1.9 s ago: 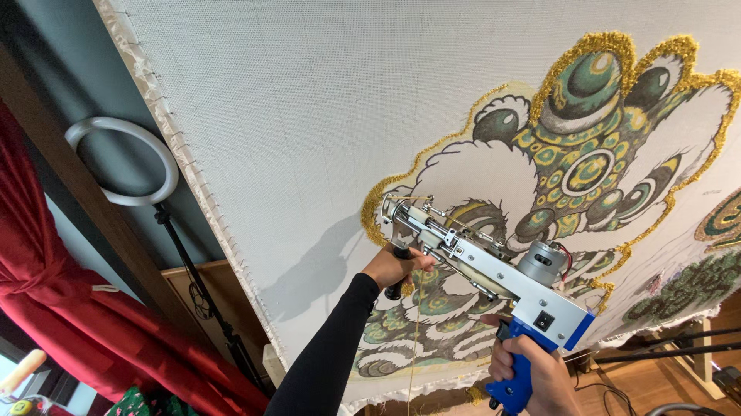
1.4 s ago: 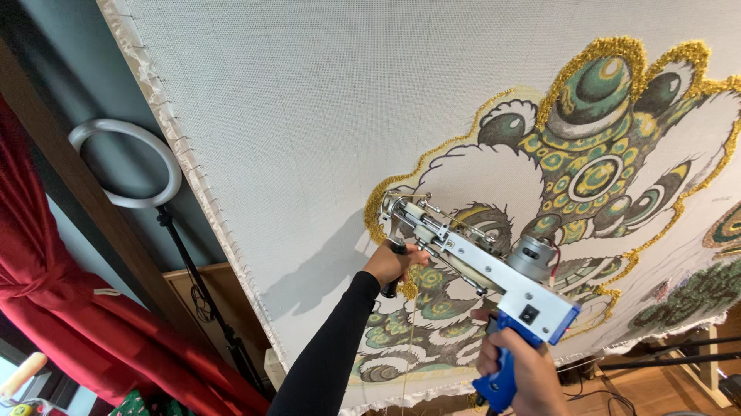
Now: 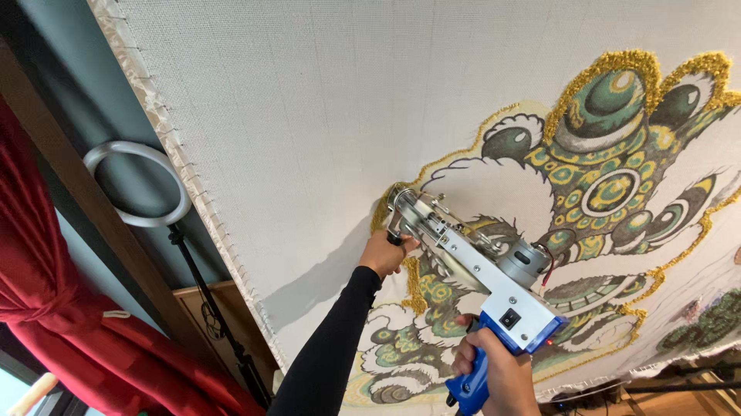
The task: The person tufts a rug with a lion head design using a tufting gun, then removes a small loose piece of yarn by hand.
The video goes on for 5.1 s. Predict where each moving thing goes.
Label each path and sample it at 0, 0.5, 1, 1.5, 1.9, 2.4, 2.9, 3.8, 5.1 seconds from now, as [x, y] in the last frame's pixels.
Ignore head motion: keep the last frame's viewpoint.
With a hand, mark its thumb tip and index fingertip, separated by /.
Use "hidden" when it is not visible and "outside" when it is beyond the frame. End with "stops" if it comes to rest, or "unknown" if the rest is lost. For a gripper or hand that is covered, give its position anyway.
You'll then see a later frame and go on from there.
blue and silver tufting gun: [486, 277] [540, 307] [515, 309] [506, 302] [480, 289] [477, 284] [481, 274] [546, 308] [476, 282]
left hand: [416, 241]/[411, 245] [456, 266]/[450, 263] [439, 275]/[443, 278] [438, 274]/[430, 279] [423, 254]/[413, 261] [411, 247]/[402, 253] [418, 238]/[410, 245] [460, 270]/[454, 269] [416, 249]/[408, 250]
right hand: [468, 336]/[459, 322] [549, 380]/[520, 347] [524, 379]/[500, 352] [515, 369]/[492, 344] [468, 345]/[460, 328] [460, 340]/[458, 335] [467, 331]/[462, 323] [558, 385]/[526, 352] [460, 341]/[454, 331]

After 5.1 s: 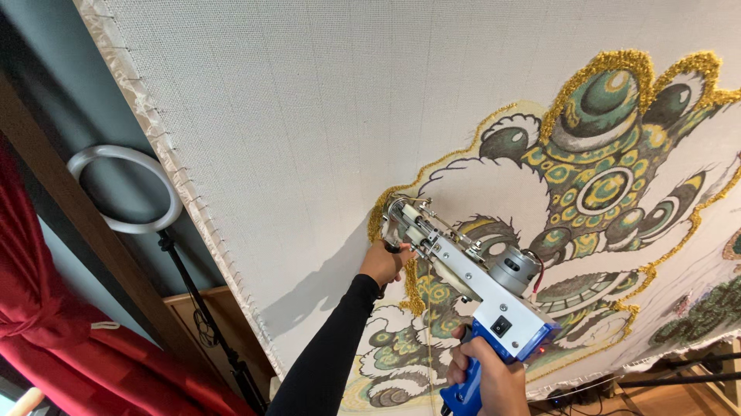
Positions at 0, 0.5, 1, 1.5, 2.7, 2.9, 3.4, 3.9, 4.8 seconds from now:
blue and silver tufting gun: [477, 283] [481, 274] [517, 291] [549, 308] [471, 290] [476, 284] [481, 279] [509, 289] [567, 314]
left hand: [415, 251]/[407, 252] [416, 239]/[400, 251] [448, 257]/[438, 257] [460, 273]/[457, 268] [420, 251]/[415, 255] [410, 248]/[411, 251] [420, 247]/[407, 249] [446, 255]/[433, 257] [469, 265]/[470, 266]
right hand: [463, 345]/[457, 334] [470, 337]/[463, 327] [524, 364]/[496, 334] [563, 386]/[528, 354] [471, 345]/[467, 321] [473, 343]/[465, 329] [470, 340]/[464, 330] [513, 360]/[490, 334] [588, 397]/[556, 358]

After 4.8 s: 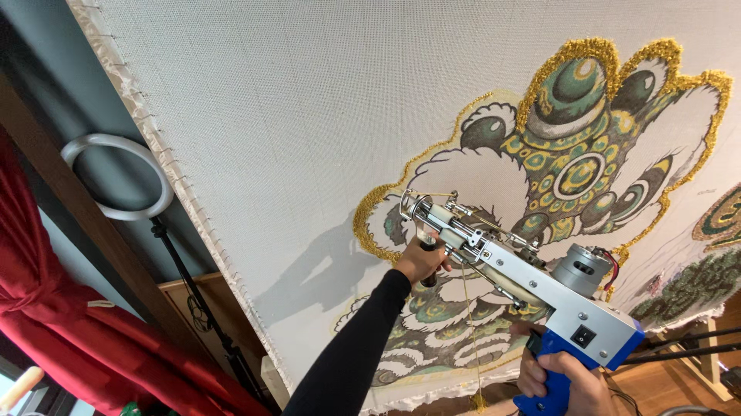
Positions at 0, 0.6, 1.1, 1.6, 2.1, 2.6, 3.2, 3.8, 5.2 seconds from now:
blue and silver tufting gun: [534, 289] [507, 284] [495, 278] [491, 278] [557, 298] [556, 299] [549, 298] [547, 300] [497, 279]
left hand: [446, 247]/[447, 248] [435, 259]/[435, 264] [428, 256]/[427, 262] [424, 253]/[422, 254] [380, 209]/[370, 205] [378, 207]/[374, 209] [378, 202]/[370, 204] [382, 205]/[371, 208] [424, 258]/[421, 266]
right hand: [548, 360]/[522, 328] [519, 352]/[493, 326] [504, 341]/[481, 320] [500, 341]/[481, 317] [574, 378]/[540, 344] [573, 379]/[541, 348] [567, 376]/[535, 346] [566, 378]/[533, 347] [508, 347]/[483, 323]

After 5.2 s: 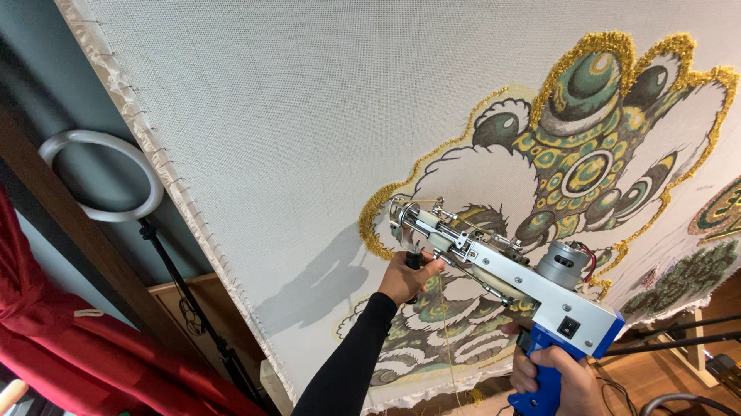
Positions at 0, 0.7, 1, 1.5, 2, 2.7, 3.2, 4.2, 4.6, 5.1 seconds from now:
blue and silver tufting gun: [520, 284] [476, 270] [473, 259] [477, 254] [484, 254] [488, 255] [491, 251] [500, 244] [495, 242] [493, 241]
left hand: [440, 262]/[437, 270] [416, 241]/[412, 238] [411, 240]/[404, 236] [412, 233]/[401, 231] [415, 231]/[409, 228] [414, 224]/[407, 229] [416, 224]/[406, 228] [422, 220]/[413, 224] [426, 216]/[414, 219] [425, 213]/[418, 215]
right hand: [537, 357]/[507, 330] [482, 328]/[472, 305] [470, 313]/[463, 309] [472, 309]/[461, 303] [477, 309]/[465, 302] [480, 305]/[465, 301] [483, 301]/[467, 298] [493, 297]/[477, 293] stops

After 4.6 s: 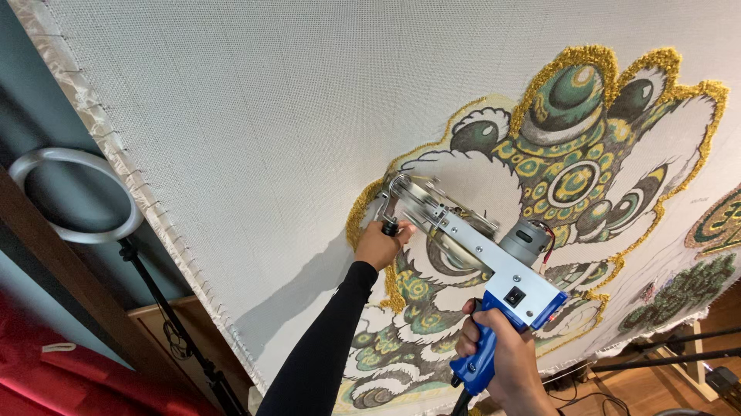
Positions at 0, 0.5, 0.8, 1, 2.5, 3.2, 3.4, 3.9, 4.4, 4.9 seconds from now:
blue and silver tufting gun: [484, 257] [481, 255] [487, 253] [486, 251] [558, 290] [543, 312] [530, 307] [519, 302] [507, 294] [464, 273]
left hand: [414, 230]/[404, 233] [414, 228]/[407, 229] [417, 222]/[411, 225] [417, 222]/[412, 224] [460, 250]/[465, 244] [446, 278]/[451, 281] [439, 284]/[442, 288] [437, 278]/[434, 281] [433, 270]/[431, 273] [413, 249]/[411, 254]
right hand: [480, 314]/[469, 313] [479, 313]/[469, 309] [482, 311]/[472, 305] [484, 310]/[473, 303] [575, 366]/[544, 337] [565, 387]/[537, 357] [551, 376]/[525, 352] [539, 370]/[515, 345] [525, 358]/[506, 339] [514, 333]/[505, 274]

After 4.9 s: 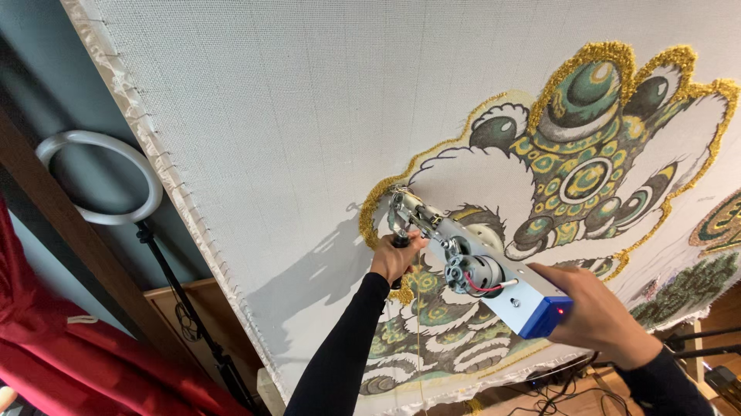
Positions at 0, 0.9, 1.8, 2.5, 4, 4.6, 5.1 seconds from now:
blue and silver tufting gun: [477, 263] [473, 248] [475, 258] [542, 287] [549, 304] [533, 295] [527, 289]
left hand: [426, 240]/[423, 244] [414, 227]/[414, 238] [414, 230]/[405, 241] [459, 261]/[465, 265] [460, 267]/[459, 270] [455, 266]/[451, 272] [447, 258]/[448, 257]
right hand: [527, 321]/[519, 264] [517, 301]/[509, 244] [542, 285]/[511, 237] [592, 353]/[596, 293] [572, 376]/[544, 331] [554, 361]/[531, 322] [553, 357]/[529, 319]

